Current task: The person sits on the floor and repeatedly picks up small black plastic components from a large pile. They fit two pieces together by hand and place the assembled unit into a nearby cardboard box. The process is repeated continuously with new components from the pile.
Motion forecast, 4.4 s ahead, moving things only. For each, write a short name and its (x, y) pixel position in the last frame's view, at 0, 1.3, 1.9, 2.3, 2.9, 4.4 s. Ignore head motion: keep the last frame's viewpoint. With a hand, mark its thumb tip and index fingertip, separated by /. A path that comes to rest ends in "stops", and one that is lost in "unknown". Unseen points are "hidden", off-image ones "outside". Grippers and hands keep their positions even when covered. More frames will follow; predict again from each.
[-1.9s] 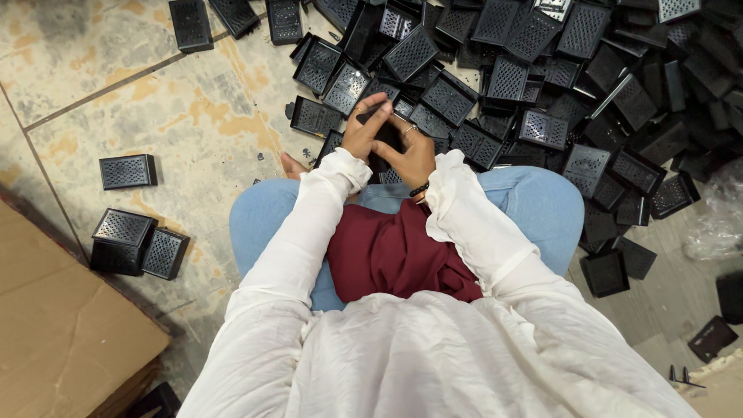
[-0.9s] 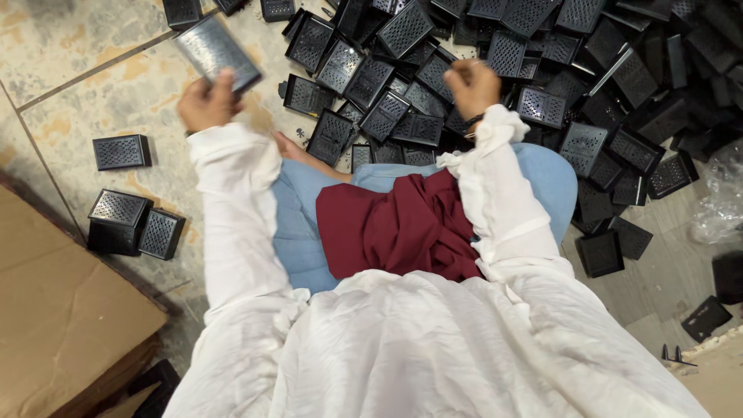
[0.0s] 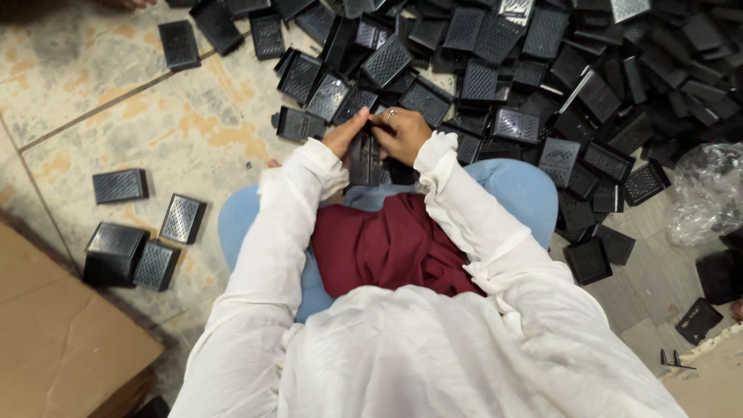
black perforated plastic case: (366, 153) (337, 115) (336, 127) (335, 123) (333, 125) (141, 280)
left hand: (353, 111)/(367, 122) (361, 103)/(369, 112) (324, 94)/(363, 96) (325, 94)/(364, 96) (347, 101)/(354, 85) (323, 138)/(316, 127)
right hand: (377, 127)/(377, 117) (373, 130)/(384, 114) (359, 149)/(375, 120) (359, 147)/(368, 116) (376, 131)/(371, 118) (396, 154)/(413, 120)

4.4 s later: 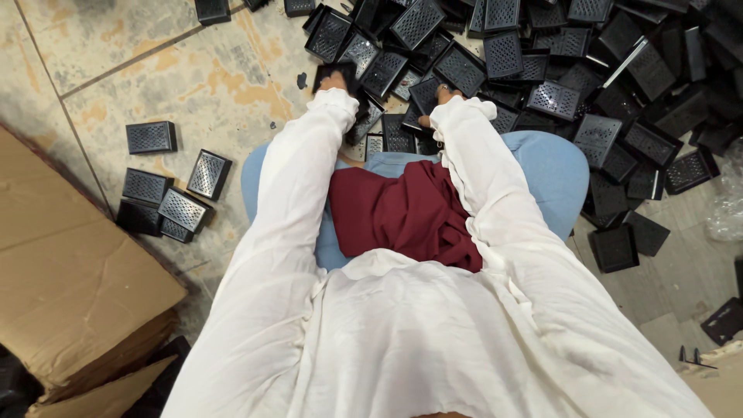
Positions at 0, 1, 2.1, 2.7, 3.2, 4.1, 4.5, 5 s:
black perforated plastic case: (334, 79) (379, 97) (335, 85) (242, 166) (176, 222) stops
black perforated plastic case: hidden hidden hidden hidden hidden (372, 112) (376, 103) (385, 104)
left hand: (349, 103)/(342, 91) (340, 67)/(372, 57) (314, 61)/(312, 59) (211, 134)/(179, 127) (389, 89)/(386, 89) (340, 62)/(368, 70) (345, 57)/(373, 65) (382, 67)/(393, 67)
right hand: (422, 124)/(442, 89) (376, 125)/(385, 95) (405, 103)/(409, 91) (386, 150)/(407, 138) (445, 105)/(456, 97) (391, 99)/(402, 88) (382, 110)/(391, 89) (381, 115)/(394, 87)

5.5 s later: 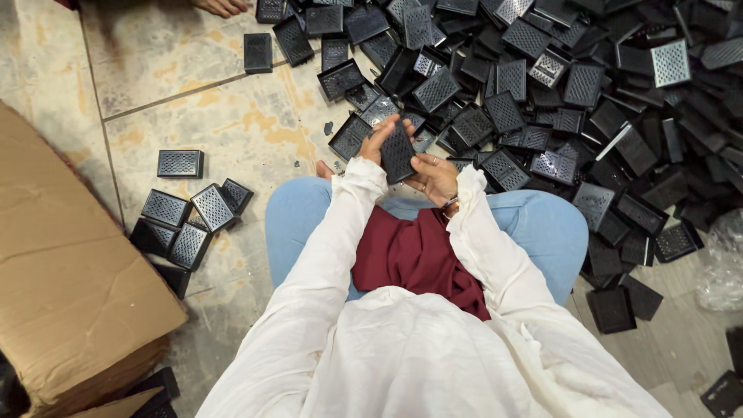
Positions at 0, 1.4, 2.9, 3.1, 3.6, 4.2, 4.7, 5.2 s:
black perforated plastic case: (397, 151) (143, 238) stops
black perforated plastic case: hidden (424, 148) (410, 161) (410, 153) (401, 151) (396, 153) (388, 128) (238, 247)
left hand: (391, 127)/(397, 122) (410, 134)/(421, 155) (395, 124)/(429, 142) (392, 120)/(416, 141) (383, 117)/(401, 114) (389, 120)/(398, 120) (383, 144)/(373, 134) (241, 254)/(232, 258)
right hand: (417, 158)/(408, 155) (424, 161)/(426, 132) (441, 148)/(440, 139) (422, 168)/(427, 148) (400, 171)/(409, 151) (405, 165)/(405, 151) (425, 150)/(425, 145) (386, 174)/(378, 168)

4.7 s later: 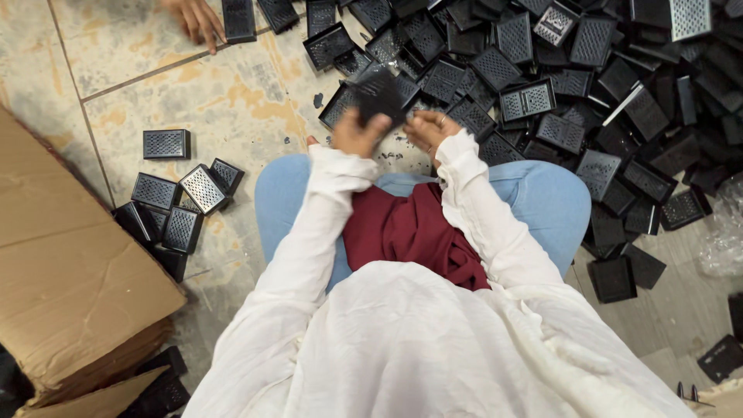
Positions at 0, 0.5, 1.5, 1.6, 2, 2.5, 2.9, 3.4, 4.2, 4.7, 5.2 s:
black perforated plastic case: (380, 98) (234, 227) (227, 233) stops
black perforated plastic case: hidden hidden (380, 134) (380, 135) (397, 132) (388, 127) (382, 121) (379, 93) (293, 158) (246, 194) (246, 194)
black perforated plastic case: hidden hidden hidden hidden hidden hidden hidden hidden (390, 92) (376, 117) (393, 138)
left hand: (376, 115)/(365, 105) (238, 234)/(230, 238) (378, 101)/(377, 96) (381, 97)/(383, 99) (398, 104)/(398, 107) (379, 81)/(398, 89) (378, 90)/(381, 81) (379, 116)/(370, 115) (321, 111)/(319, 109) (375, 93)/(364, 84) (419, 108)/(416, 103)
right hand: (421, 120)/(421, 114) (382, 147)/(373, 140) (491, 74)/(500, 54) (482, 79)/(495, 58) (394, 142)/(411, 112) (388, 141)/(395, 120) (400, 132)/(399, 119) (410, 116)/(408, 111) (394, 133)/(396, 124) (455, 43)/(457, 24) (437, 101)/(442, 99)

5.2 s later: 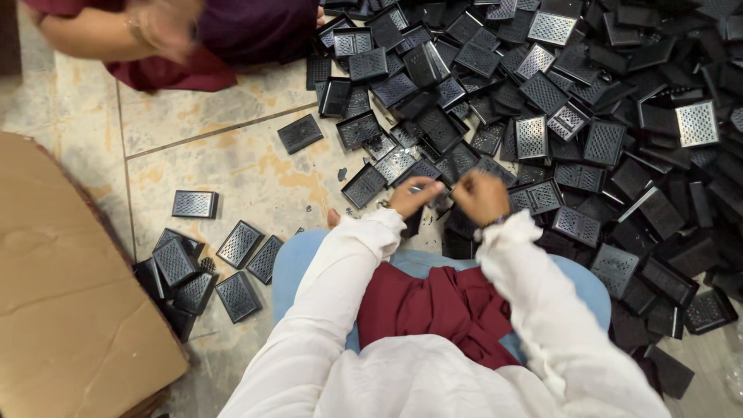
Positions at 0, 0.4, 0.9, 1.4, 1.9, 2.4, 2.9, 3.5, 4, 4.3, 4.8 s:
black perforated plastic case: (412, 215) (421, 208) (417, 197) (415, 198) (380, 189) (219, 282) (207, 293) stops
black perforated plastic case: hidden hidden hidden hidden hidden hidden (482, 182) (407, 198) (410, 190) (415, 196) (416, 202)
left hand: (439, 187)/(436, 181) (434, 184)/(436, 181) (381, 156)/(422, 158) (420, 171)/(421, 158) (366, 170)/(351, 161) (210, 249)/(173, 245) (431, 185)/(424, 170) (400, 170)/(409, 167) (379, 158)/(411, 159) (386, 164)/(414, 164) (401, 169)/(415, 165)
right hand: (456, 184)/(461, 181) (435, 206)/(449, 192) (415, 217)/(426, 193) (417, 210)/(422, 192) (449, 203)/(453, 190) (448, 226)/(466, 192) (490, 187)/(496, 174) (504, 138)/(532, 111) (448, 185)/(460, 161) (411, 214)/(421, 187) (408, 217)/(418, 188)

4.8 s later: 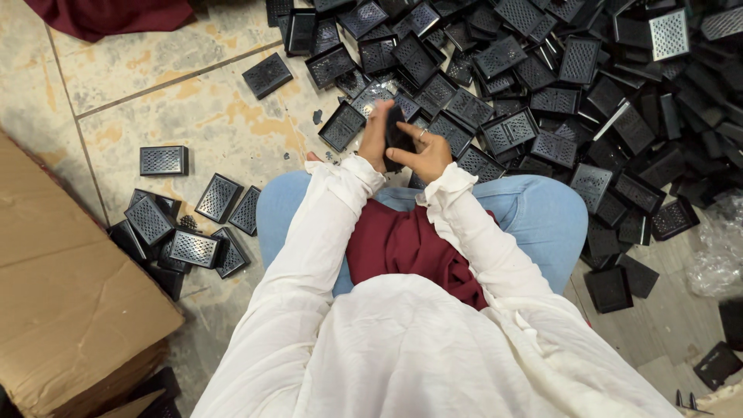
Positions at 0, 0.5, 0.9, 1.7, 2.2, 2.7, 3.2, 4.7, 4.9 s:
black perforated plastic case: (396, 137) (383, 127) (281, 123) (213, 253) stops
black plastic case half: hidden hidden hidden (374, 128) (380, 152) (384, 154) (386, 158) (387, 159) (394, 161)
black perforated plastic lid: hidden hidden hidden hidden (499, 57) (480, 78) (479, 83) (474, 83) (419, 128)
left hand: (378, 106)/(392, 102) (367, 100)/(385, 93) (289, 156)/(278, 147) (387, 140)/(359, 108) (379, 122)/(371, 112) (390, 113)/(390, 116) (397, 116)/(396, 122) (402, 113)/(402, 119) (409, 113)/(412, 124)
right hand: (389, 154)/(396, 124) (412, 141)/(407, 133) (396, 158)/(396, 146) (392, 159)/(390, 154) (471, 79)/(503, 54) (455, 103)/(480, 84) (450, 103)/(474, 93) (456, 85)/(467, 93) (433, 125)/(438, 115)

